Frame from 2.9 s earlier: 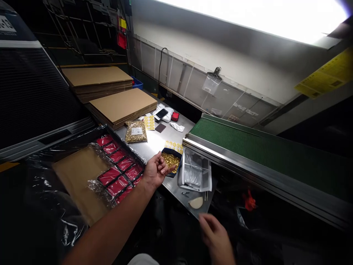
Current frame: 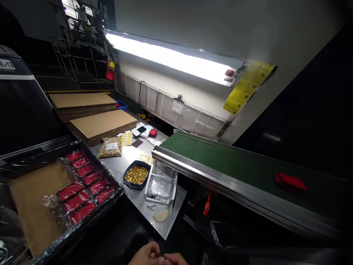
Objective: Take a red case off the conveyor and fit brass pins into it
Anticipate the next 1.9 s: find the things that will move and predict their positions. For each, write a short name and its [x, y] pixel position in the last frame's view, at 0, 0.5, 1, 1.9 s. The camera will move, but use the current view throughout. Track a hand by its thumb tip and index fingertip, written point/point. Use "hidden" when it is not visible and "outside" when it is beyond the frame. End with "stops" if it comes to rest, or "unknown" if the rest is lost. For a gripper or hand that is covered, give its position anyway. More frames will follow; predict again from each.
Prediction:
left hand: [165, 257]/[157, 253] [142, 176]/[142, 177] [143, 173]/[142, 174] [171, 187]/[173, 188]

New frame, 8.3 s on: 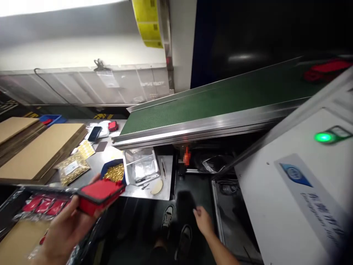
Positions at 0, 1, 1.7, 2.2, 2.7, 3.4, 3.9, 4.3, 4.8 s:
red case with black trim: [100, 195] outside outside outside [90, 210] [89, 224] [79, 236] [67, 240] [58, 239]
beige half-round pad: [157, 187] [126, 254] outside [84, 264] [134, 191] [148, 186] [144, 191] [146, 187] [146, 187]
small metal clippers: [145, 186] [145, 186] [145, 186] [145, 186] [145, 186] [145, 186] [145, 186] [142, 190] [111, 199]
left hand: [74, 195]/[96, 179] [102, 241]/[124, 234] [95, 256]/[109, 258] [91, 228]/[108, 227] [93, 186]/[109, 191] [82, 208]/[99, 199] [71, 220]/[88, 209] [56, 224]/[78, 211] [52, 220]/[75, 210]
right hand: [193, 206]/[195, 205] outside/[125, 256] outside outside/[98, 263] [140, 192]/[148, 190] [157, 187]/[159, 186] [147, 192]/[149, 186] [139, 190]/[140, 189] [105, 200]/[104, 197]

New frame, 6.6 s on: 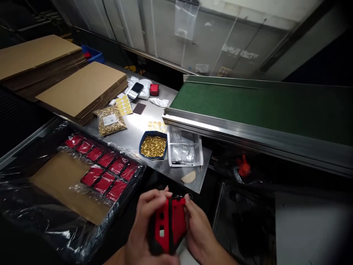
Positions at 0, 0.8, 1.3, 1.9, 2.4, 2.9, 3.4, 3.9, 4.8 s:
red case with black trim: [169, 224] [203, 221] [205, 230] [208, 244] [206, 238] [203, 239] [178, 218] [162, 227] [143, 236]
small metal clippers: [180, 197] [247, 206] outside [251, 237] [226, 232] [215, 230] [209, 229] [206, 217] [203, 196]
left hand: [180, 260]/[163, 199] [219, 253]/[205, 195] outside/[212, 196] [213, 264]/[218, 208] outside/[219, 210] outside/[216, 210] [187, 209]/[189, 194] [165, 208]/[168, 199] [148, 205]/[145, 213]
right hand: [188, 192]/[181, 199] [245, 193]/[240, 195] [228, 223]/[213, 209] [238, 201]/[227, 195] [234, 196]/[225, 194] [221, 196]/[213, 192] [206, 216]/[207, 221] [203, 216]/[204, 217] [202, 195]/[202, 197]

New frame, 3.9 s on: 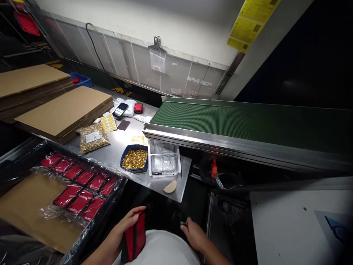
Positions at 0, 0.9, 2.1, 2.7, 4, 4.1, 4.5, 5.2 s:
red case with black trim: [134, 235] [115, 248] [121, 241] [124, 245] [122, 230] [122, 231] [122, 242] [120, 247]
small metal clippers: [183, 223] [179, 200] [117, 218] [119, 214] [118, 218] [117, 217] [119, 212] [118, 215]
left hand: [138, 213]/[144, 208] [123, 215]/[120, 225] [112, 202]/[136, 202] [119, 200]/[141, 202] [107, 199]/[136, 192] [107, 198]/[136, 192] [115, 196]/[137, 195] [116, 197]/[138, 198]
right hand: [183, 225]/[185, 227] [180, 202]/[181, 205] [120, 224]/[117, 220] [123, 219]/[119, 219] [116, 221]/[118, 226] [118, 219]/[119, 228] [130, 216]/[118, 207] [129, 220]/[117, 212]

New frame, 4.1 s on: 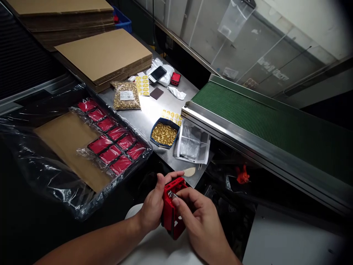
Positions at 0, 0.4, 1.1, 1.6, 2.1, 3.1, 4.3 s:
red case with black trim: [173, 208] [176, 220] [174, 223] [178, 209] [191, 208] [195, 209] [191, 213]
small metal clippers: [172, 195] [177, 192] [176, 195] [185, 220] [206, 184] [213, 185] [206, 184]
left hand: [159, 171]/[182, 174] [165, 171]/[187, 179] [166, 173]/[188, 182] [167, 170]/[184, 182] [180, 201]/[184, 185] [194, 198]/[198, 207] [189, 189]/[183, 205]
right hand: [176, 199]/[172, 205] [186, 200]/[179, 188] [185, 203]/[177, 193] [189, 234]/[186, 214] [212, 184]/[200, 188] [219, 186]/[207, 187] [209, 181]/[201, 189]

